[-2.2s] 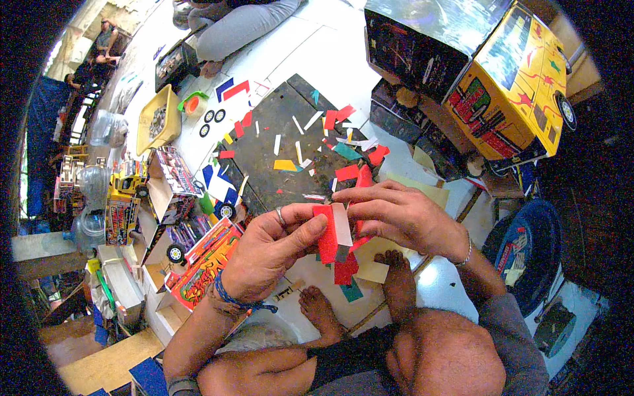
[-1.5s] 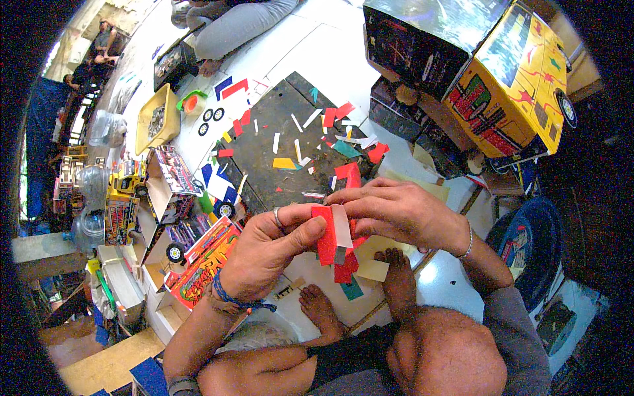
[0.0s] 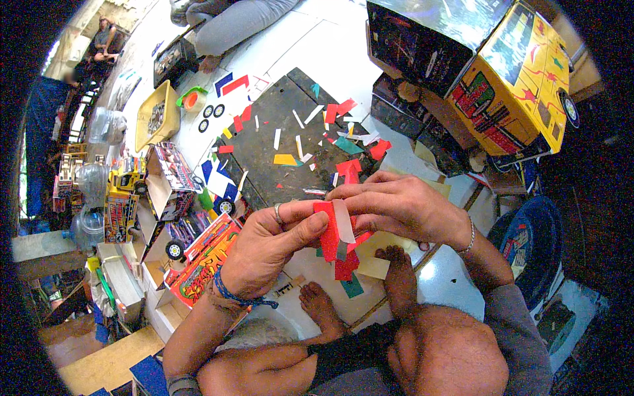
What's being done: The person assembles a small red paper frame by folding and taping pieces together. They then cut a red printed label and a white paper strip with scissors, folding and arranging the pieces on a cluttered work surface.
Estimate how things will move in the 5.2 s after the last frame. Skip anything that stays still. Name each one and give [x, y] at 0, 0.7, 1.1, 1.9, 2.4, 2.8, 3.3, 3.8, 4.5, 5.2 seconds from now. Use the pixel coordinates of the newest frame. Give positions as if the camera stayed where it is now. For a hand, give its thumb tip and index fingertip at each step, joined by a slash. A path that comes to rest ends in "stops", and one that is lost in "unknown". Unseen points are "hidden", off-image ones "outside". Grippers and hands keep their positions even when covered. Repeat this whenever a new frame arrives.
right hand: [357, 232]/[338, 208] [357, 223]/[343, 200] [359, 222]/[343, 196] [358, 222]/[347, 198] [359, 221]/[345, 196] [359, 217]/[344, 189] [362, 212]/[345, 184] [360, 208]/[343, 181] [358, 212]/[344, 184] [362, 207]/[347, 182]

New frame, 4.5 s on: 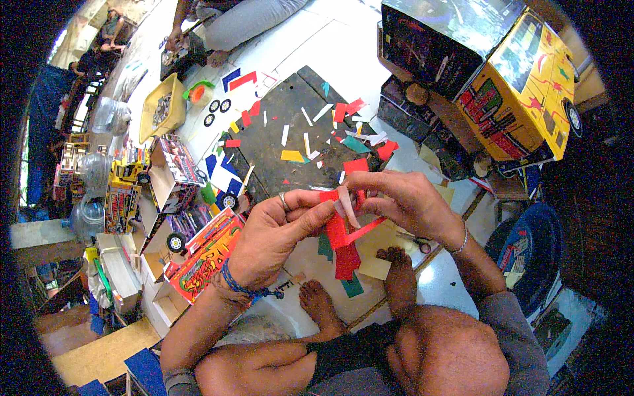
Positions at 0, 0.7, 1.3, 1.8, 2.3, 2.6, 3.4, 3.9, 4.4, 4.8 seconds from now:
red U-shaped frame piece: [341, 232] [344, 242] [339, 254] [330, 260] [319, 239] [317, 244] [310, 206] [297, 147] [298, 136] [337, 165]
red utility knife: hidden [364, 193] [356, 190] [378, 172] [388, 175] [378, 186] [405, 146] [360, 175] [396, 176] [382, 199]
left hand: [324, 207]/[334, 200] [328, 213]/[339, 206] [311, 212]/[329, 205] [301, 219]/[319, 209] [315, 233]/[313, 197] [309, 236]/[306, 200] [264, 201]/[257, 176] [267, 219]/[253, 205] [285, 255]/[291, 259] [324, 275]/[344, 261]
right hand: [365, 210]/[352, 182] [369, 206]/[355, 180] [365, 201]/[348, 176] [382, 185]/[368, 159] [363, 213]/[348, 174] [347, 219]/[338, 182] [391, 148]/[393, 138] [366, 190]/[356, 168] [367, 186]/[360, 175] [342, 221]/[350, 196]

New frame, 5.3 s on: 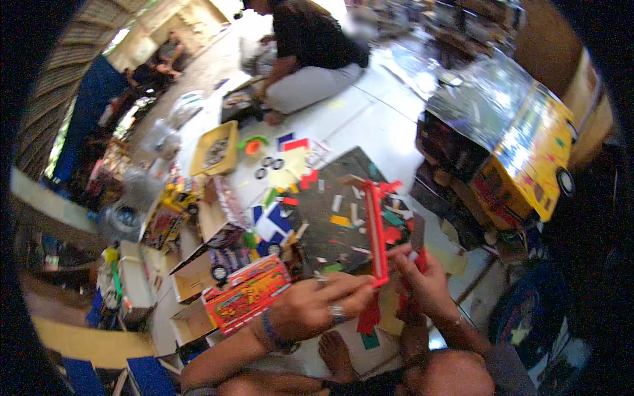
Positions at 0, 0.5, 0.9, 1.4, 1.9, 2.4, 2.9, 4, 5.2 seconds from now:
red U-shaped frame piece: [376, 236] [388, 232] [400, 232] [397, 231] [350, 251] [314, 268] [309, 266] [327, 263] [334, 255]
red utility knife: [420, 262] [422, 253] [421, 255] [418, 253] [400, 268] [364, 234] [348, 234] [372, 230] [372, 230]
left hand: [352, 306]/[364, 295] [364, 299]/[366, 274] [367, 298]/[373, 288] [363, 279]/[364, 261] [336, 240]/[318, 219] [301, 238]/[309, 222] [293, 236]/[290, 210] [331, 236]/[326, 221] [375, 300]/[377, 289]
right hand: [394, 258]/[389, 253] [402, 259]/[390, 241] [404, 259]/[389, 256] [394, 263]/[387, 258] [379, 275]/[374, 265] [367, 241]/[370, 223] [349, 232]/[348, 219] [382, 297]/[384, 296] [385, 295]/[378, 295]

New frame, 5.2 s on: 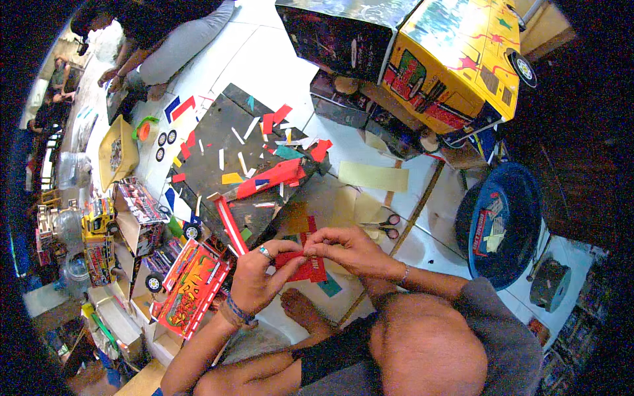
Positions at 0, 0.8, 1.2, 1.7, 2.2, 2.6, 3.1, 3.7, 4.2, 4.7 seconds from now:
red U-shaped frame piece: [232, 228] [230, 230] [228, 225] [229, 224] [228, 224] [224, 217] [224, 222] [218, 216] [232, 234] [236, 236]
square red sticker sheet: [295, 261] [294, 273] [288, 271] [291, 272] [288, 271] [298, 261] [298, 234] [281, 219] [305, 201] [301, 216]
pale yellow backing paper: hidden hidden hidden hidden hidden hidden [293, 236] [329, 247] [332, 280] [332, 280]
left hand: [301, 262]/[298, 248] [300, 263]/[300, 243] [292, 258]/[295, 242] [297, 260]/[300, 242] [295, 259]/[296, 241] [293, 251]/[295, 232] [286, 239]/[288, 230] [269, 260]/[277, 252] [205, 217]/[199, 205] [198, 187]/[222, 193]
right hand: [312, 250]/[306, 251] [320, 257]/[315, 246] [321, 250]/[313, 239] [317, 253]/[313, 243] [319, 252]/[313, 241] [317, 247]/[312, 240] [327, 238]/[324, 228] [322, 215]/[317, 224] [320, 200]/[320, 204] [317, 210]/[319, 217]

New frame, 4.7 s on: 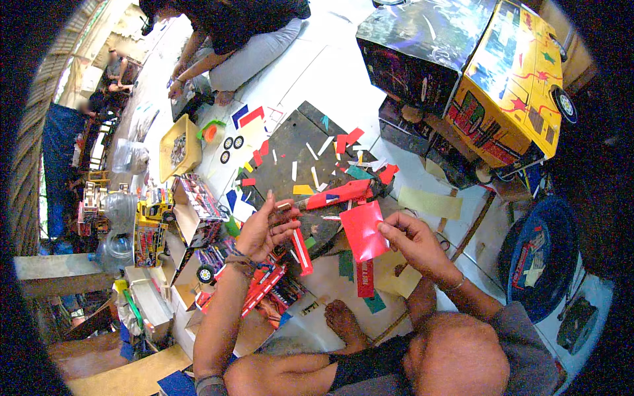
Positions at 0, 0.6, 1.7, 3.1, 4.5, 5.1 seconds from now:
red U-shaped frame piece: [298, 243] [283, 209] [324, 214] [309, 206] [309, 278] [294, 252]
red utility knife: [337, 195] [337, 195] [337, 195] [337, 195] [316, 201] [334, 220]
square red sticker sheet: [365, 232] [346, 242] [349, 254] [339, 248] [315, 226] [310, 220]
left hand: [268, 193]/[289, 201] [282, 230]/[271, 197] [323, 241]/[323, 219] [318, 240]/[311, 214] [300, 238]/[295, 224] [299, 233]/[284, 210]
right hand: [380, 228]/[380, 234] [367, 238]/[363, 240] [362, 250]/[364, 252] [359, 246]/[360, 242] [334, 207]/[328, 187] [364, 237]/[341, 212]

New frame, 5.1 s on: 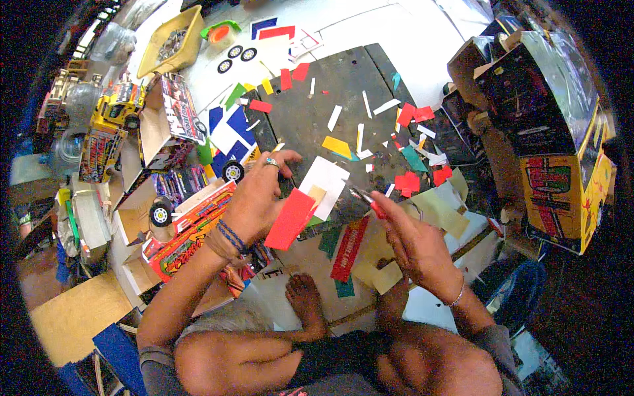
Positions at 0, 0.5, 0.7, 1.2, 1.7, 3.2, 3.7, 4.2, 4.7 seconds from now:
red U-shaped frame piece: [291, 219] [295, 224] [297, 220] [298, 213] [299, 209] [300, 174] [286, 184] [272, 209] [302, 166]
red utility knife: [374, 206] [353, 206] [350, 203] [350, 202] [351, 201] [359, 199] [389, 208] [415, 220] [416, 225]
square red sticker sheet: [325, 184] [328, 181] [329, 178] [330, 177] [331, 176] [333, 178] [321, 177] [334, 174] [316, 212]
left hand: [305, 197]/[295, 159] [308, 196]/[295, 154] [308, 195]/[295, 154] [308, 194]/[294, 153] [309, 193]/[294, 151] [322, 184]/[295, 143] [274, 200]/[265, 154] [297, 193]/[286, 158] [334, 181]/[338, 169]
right hand: [388, 232]/[377, 194] [386, 239]/[356, 205] [387, 238]/[356, 203] [382, 232]/[358, 203] [381, 230]/[358, 201] [399, 229]/[366, 199] [396, 237]/[391, 200] [406, 236]/[416, 200] [407, 237]/[413, 203]

